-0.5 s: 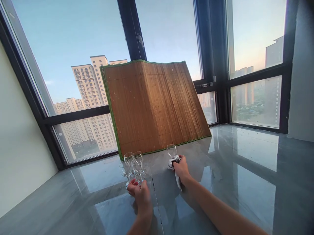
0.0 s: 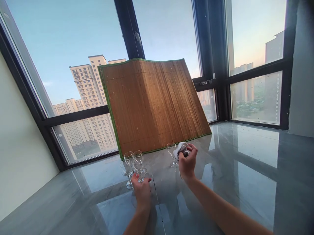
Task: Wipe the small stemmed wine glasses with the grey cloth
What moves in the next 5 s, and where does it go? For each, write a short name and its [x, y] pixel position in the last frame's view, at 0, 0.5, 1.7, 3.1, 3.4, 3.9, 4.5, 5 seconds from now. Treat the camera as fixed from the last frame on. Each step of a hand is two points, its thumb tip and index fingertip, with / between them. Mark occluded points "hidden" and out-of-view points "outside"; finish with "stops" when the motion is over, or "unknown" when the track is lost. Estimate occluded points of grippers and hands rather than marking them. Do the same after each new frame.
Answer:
grey cloth: [181, 150] [162, 165] [158, 175] [158, 177] [158, 178] [158, 177] [160, 174] [160, 172]
right hand: [181, 152]/[187, 145] [165, 167]/[163, 151] [157, 172]/[156, 163] [158, 171]/[157, 167] [158, 172]/[156, 166] [158, 170]/[156, 164] [159, 166]/[157, 160] [161, 163]/[159, 157]

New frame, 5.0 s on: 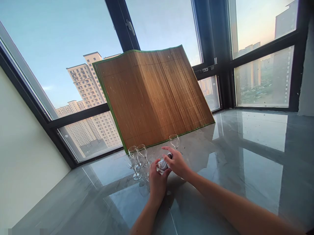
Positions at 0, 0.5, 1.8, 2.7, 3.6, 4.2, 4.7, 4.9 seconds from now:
grey cloth: [164, 163] [164, 161] [165, 156] [162, 166] [166, 166] [177, 158] stops
small stemmed wine glass: [161, 166] [160, 165] [159, 162] [156, 161] [162, 157] [173, 149] stops
left hand: [168, 168]/[161, 160] [156, 162]/[161, 164] [160, 163]/[156, 159] [152, 161]/[154, 158] [150, 163]/[147, 160] [134, 168]/[121, 168] [137, 167]/[126, 168] [138, 167]/[128, 167]
right hand: [164, 155]/[162, 149] [161, 160]/[159, 147] [168, 152]/[167, 147] [159, 169]/[157, 153] [166, 166]/[165, 157] [177, 159]/[177, 153] [177, 158]/[175, 153] [178, 157]/[174, 151]

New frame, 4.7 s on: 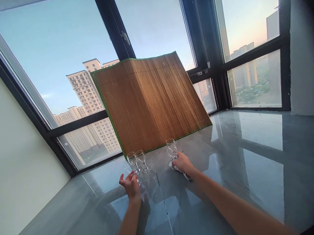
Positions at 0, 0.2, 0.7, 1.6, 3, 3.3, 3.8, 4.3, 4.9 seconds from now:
grey cloth: [175, 165] [175, 164] [177, 165] [145, 164] [150, 170] [149, 170] [148, 168] [147, 169] [150, 172]
small stemmed wine glass: [132, 171] [132, 171] [133, 169] [142, 169] [147, 173] [146, 173] [144, 171] [144, 172] [146, 174]
left hand: [135, 174]/[125, 175] [136, 174]/[127, 174] [139, 174]/[131, 171] [147, 174]/[145, 166] [150, 175]/[148, 167] [152, 172]/[149, 166] [149, 172]/[145, 166] [147, 175]/[145, 165] [148, 179]/[149, 167]
right hand: [175, 163]/[173, 157] [176, 162]/[172, 155] [178, 162]/[179, 151] [149, 166]/[146, 157] [152, 165]/[148, 157] [153, 162]/[150, 156] [150, 165]/[147, 158] [153, 174]/[146, 157] [156, 177]/[146, 163]

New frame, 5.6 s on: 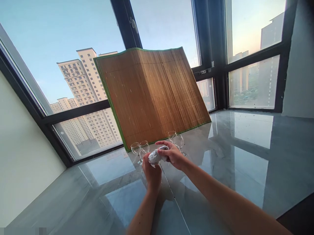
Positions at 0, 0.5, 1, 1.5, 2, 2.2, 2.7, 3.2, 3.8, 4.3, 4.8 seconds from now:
grey cloth: [158, 155] [163, 150] [161, 164] [162, 162] [158, 162] [158, 161] [165, 158] [166, 153] [161, 173] stops
small stemmed wine glass: [153, 159] [150, 158] [148, 160] [147, 160] [149, 158] [151, 156] [161, 149] [161, 147] [163, 144] stops
left hand: [154, 163]/[151, 154] [153, 156]/[146, 154] [150, 155]/[145, 156] [147, 155]/[143, 157] [149, 158]/[145, 155] unknown
right hand: [157, 150]/[156, 145] [164, 145]/[166, 140] [159, 162]/[159, 158] [162, 155]/[161, 149] [154, 164]/[153, 153] [155, 167]/[153, 155] [164, 156]/[164, 148] [165, 151]/[169, 139] [163, 164]/[159, 157] [164, 164]/[162, 159] [161, 162]/[161, 158]

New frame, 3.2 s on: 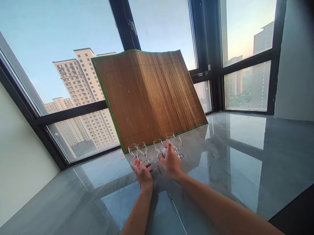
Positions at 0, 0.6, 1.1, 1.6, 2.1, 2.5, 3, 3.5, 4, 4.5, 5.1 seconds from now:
grey cloth: [163, 155] [159, 174] [161, 174] [160, 173] [156, 169] [158, 164] [159, 158] [152, 159] [157, 153] [154, 156] [155, 155]
small stemmed wine glass: [143, 151] [143, 151] [143, 151] [143, 154] [143, 154] [144, 156] [144, 157] [148, 161] stops
left hand: [142, 161]/[138, 159] [135, 164]/[134, 160] [152, 167]/[153, 164] [150, 166]/[147, 162] [149, 163]/[140, 157] [148, 163]/[147, 159] [146, 162]/[145, 158] [151, 162]/[150, 159] [147, 165]/[146, 157] stops
right hand: [163, 153]/[167, 141] [160, 166]/[157, 159] [162, 166]/[160, 160] [159, 163]/[158, 159] [161, 172]/[156, 155] [162, 167]/[160, 159] [162, 160]/[158, 150] [155, 164]/[153, 148] [161, 153]/[159, 141] [156, 162]/[156, 142] [159, 156]/[157, 141]

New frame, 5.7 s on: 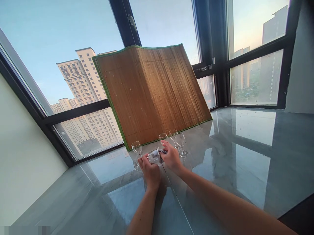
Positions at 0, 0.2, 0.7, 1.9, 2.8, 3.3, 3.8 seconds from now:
grey cloth: [158, 155] [157, 156] [156, 155] [156, 159] [159, 156] [161, 155] [164, 147]
left hand: [150, 165]/[150, 156] [150, 163]/[150, 156] [150, 162]/[150, 155] [153, 164]/[152, 156] [156, 164]/[155, 156] [156, 161]/[155, 157] [158, 155]/[155, 157]
right hand: [160, 152]/[160, 142] [159, 152]/[160, 143] [159, 153]/[158, 142] [160, 161]/[152, 149] [159, 160]/[154, 149] [159, 153]/[155, 145] [163, 140]/[164, 136]

